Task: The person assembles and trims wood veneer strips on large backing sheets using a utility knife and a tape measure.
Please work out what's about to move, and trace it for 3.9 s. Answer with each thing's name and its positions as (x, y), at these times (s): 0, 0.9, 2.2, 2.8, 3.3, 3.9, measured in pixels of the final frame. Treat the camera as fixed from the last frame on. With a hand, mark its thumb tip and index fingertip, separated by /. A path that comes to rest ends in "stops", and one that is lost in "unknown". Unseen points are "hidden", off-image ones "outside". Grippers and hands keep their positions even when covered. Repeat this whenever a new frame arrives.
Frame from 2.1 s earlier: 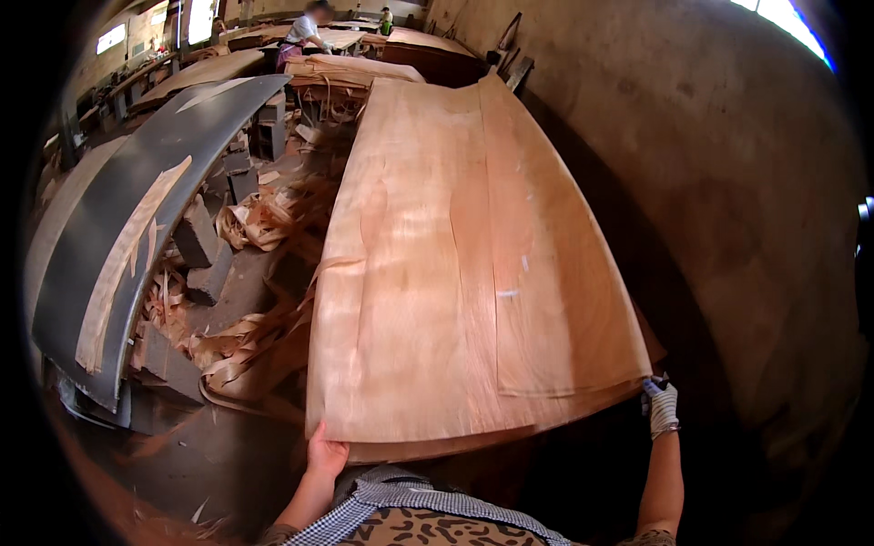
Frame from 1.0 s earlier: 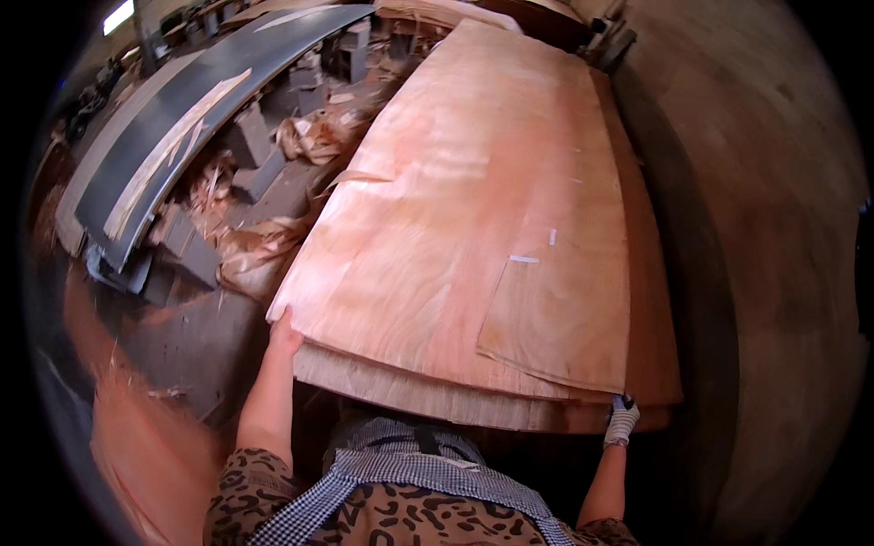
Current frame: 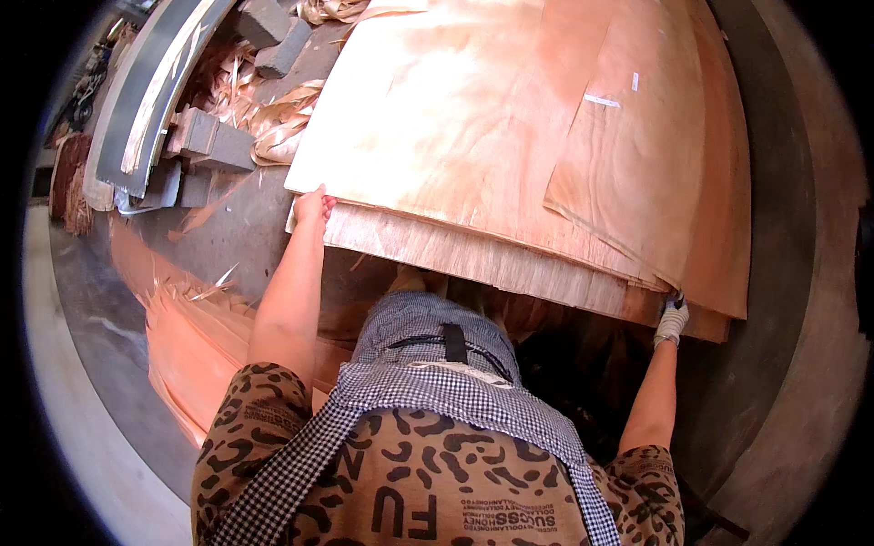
pinkish veneer sheet with tape patches: (512, 102) (557, 45) (588, 46) (535, 55) stops
long bamboo stick: hidden (601, 291) (698, 318) (606, 93) (608, 63) (584, 50)
dark utility knife: (675, 300) (560, 381) (681, 363) (566, 271) (561, 288) (551, 255)
small veneer sliver: (393, 11) (393, 11) (393, 11) (393, 11) (347, 49) hidden
left hand: (323, 183)/(325, 193) (466, 235)/(471, 206) (445, 222)/(438, 202) (446, 175)/(445, 173) (374, 34)/(370, 25) (173, 159)/(185, 136)
right hand: (669, 294)/(674, 292) (552, 380)/(554, 374) (680, 362)/(681, 364) (575, 236)/(572, 245) (559, 266)/(565, 272) (544, 235)/(546, 248)

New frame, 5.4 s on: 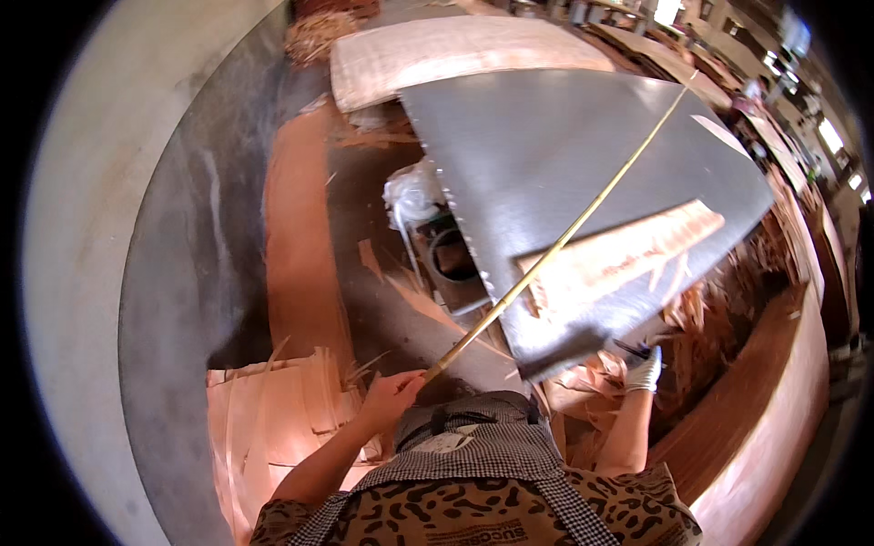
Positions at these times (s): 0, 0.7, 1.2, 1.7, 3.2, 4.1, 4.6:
long bamboo stick: (580, 221) (412, 93) (382, 57) (372, 49) (379, 50) (379, 50) hidden
dark utility knife: (632, 349) hidden hidden hidden (353, 125) (335, 78) (333, 73)
long veneer offcut strip: (621, 257) (589, 233) (486, 104) (416, 99) (388, 81) (388, 81) hidden
pale cracked veneer sheet: (464, 48) (464, 48) (464, 48) (464, 48) (385, 79) (385, 52) (375, 53)
left hand: (420, 381)/(425, 374) (300, 176)/(305, 175) (289, 111)/(293, 111) (291, 79)/(294, 81) (312, 74)/(315, 76) (350, 45)/(350, 49) (340, 37)/(339, 42)
right hand: (656, 345)/(642, 343) (564, 237)/(566, 245) (440, 113)/(444, 113) (399, 112)/(404, 114) (351, 122)/(354, 125) (336, 76)/(337, 77) (330, 73)/(334, 73)

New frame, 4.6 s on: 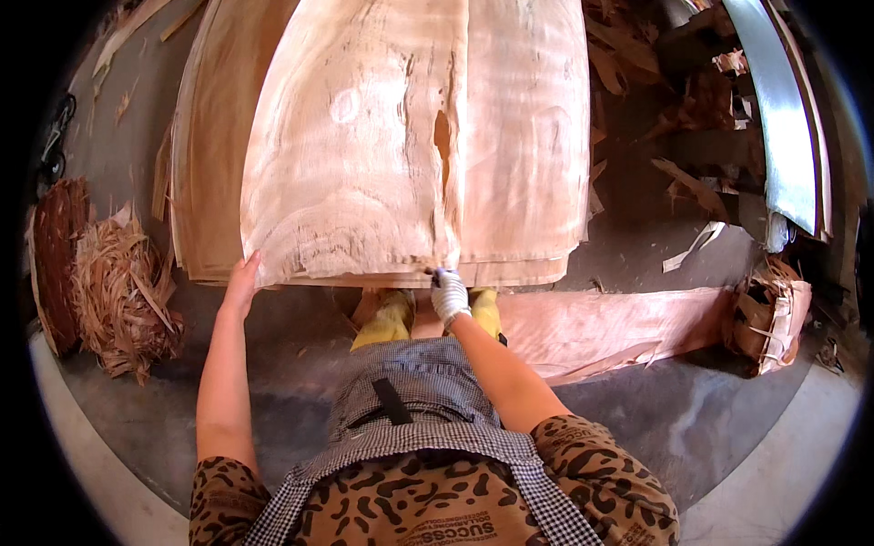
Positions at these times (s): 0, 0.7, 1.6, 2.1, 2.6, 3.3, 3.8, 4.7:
dark utility knife: (436, 276) (451, 364) (642, 394) (751, 351) (790, 339) (820, 286) (814, 214) (805, 250)
pale cracked veneer sheet: (403, 136) (285, 117) (530, 64) (742, 117) (798, 164) (810, 170) (802, 115) (804, 141)
left hand: (256, 251)/(265, 253) (263, 270)/(289, 262) (349, 291)/(358, 282) (543, 218)/(537, 221) (685, 231)/(683, 234) (753, 262)/(750, 269) (735, 158)/(731, 161) (741, 210)/(738, 210)
right hand: (436, 285)/(432, 272) (449, 297)/(450, 300) (656, 364)/(658, 369) (750, 342)/(750, 343) (789, 330)/(788, 332) (817, 283)/(817, 284) (812, 206)/(812, 210) (806, 236)/(806, 239)

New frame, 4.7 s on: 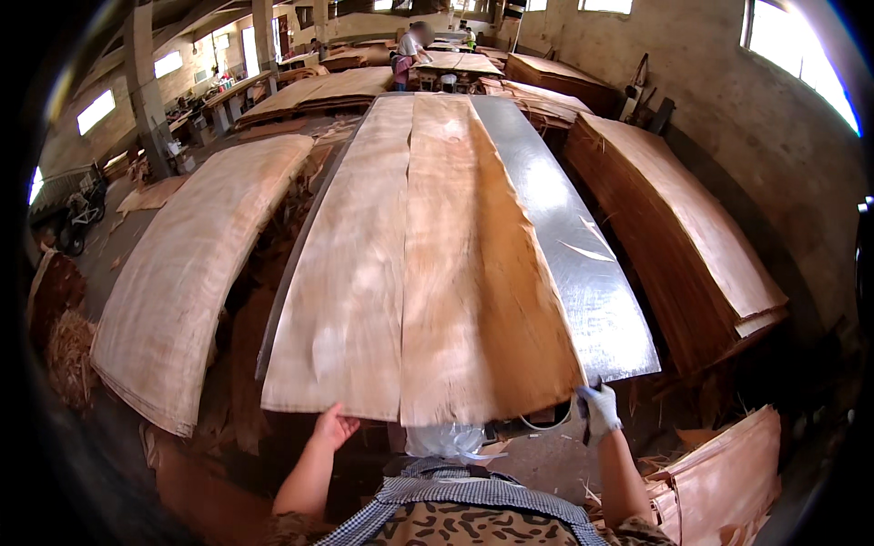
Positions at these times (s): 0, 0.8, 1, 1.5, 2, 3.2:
long bamboo stick: hidden (562, 383) (530, 432) (545, 385) (608, 394) (547, 254)
dark utility knife: (591, 414) (563, 411) (558, 413) (548, 416) (614, 435) (570, 443)
pale cracked veneer sheet: (423, 253) (399, 242) (407, 238) (417, 230) (448, 241) (471, 235)
left hand: (339, 403)/(348, 406) (329, 369)/(341, 375) (343, 376)/(357, 385) (351, 379)/(360, 386) (346, 378)/(353, 385) (364, 380)/(377, 387)
right hand: (580, 388)/(585, 393) (560, 405)/(562, 405) (530, 494)/(531, 493) (538, 398)/(543, 403) (606, 424)/(610, 432) (569, 433)/(570, 441)

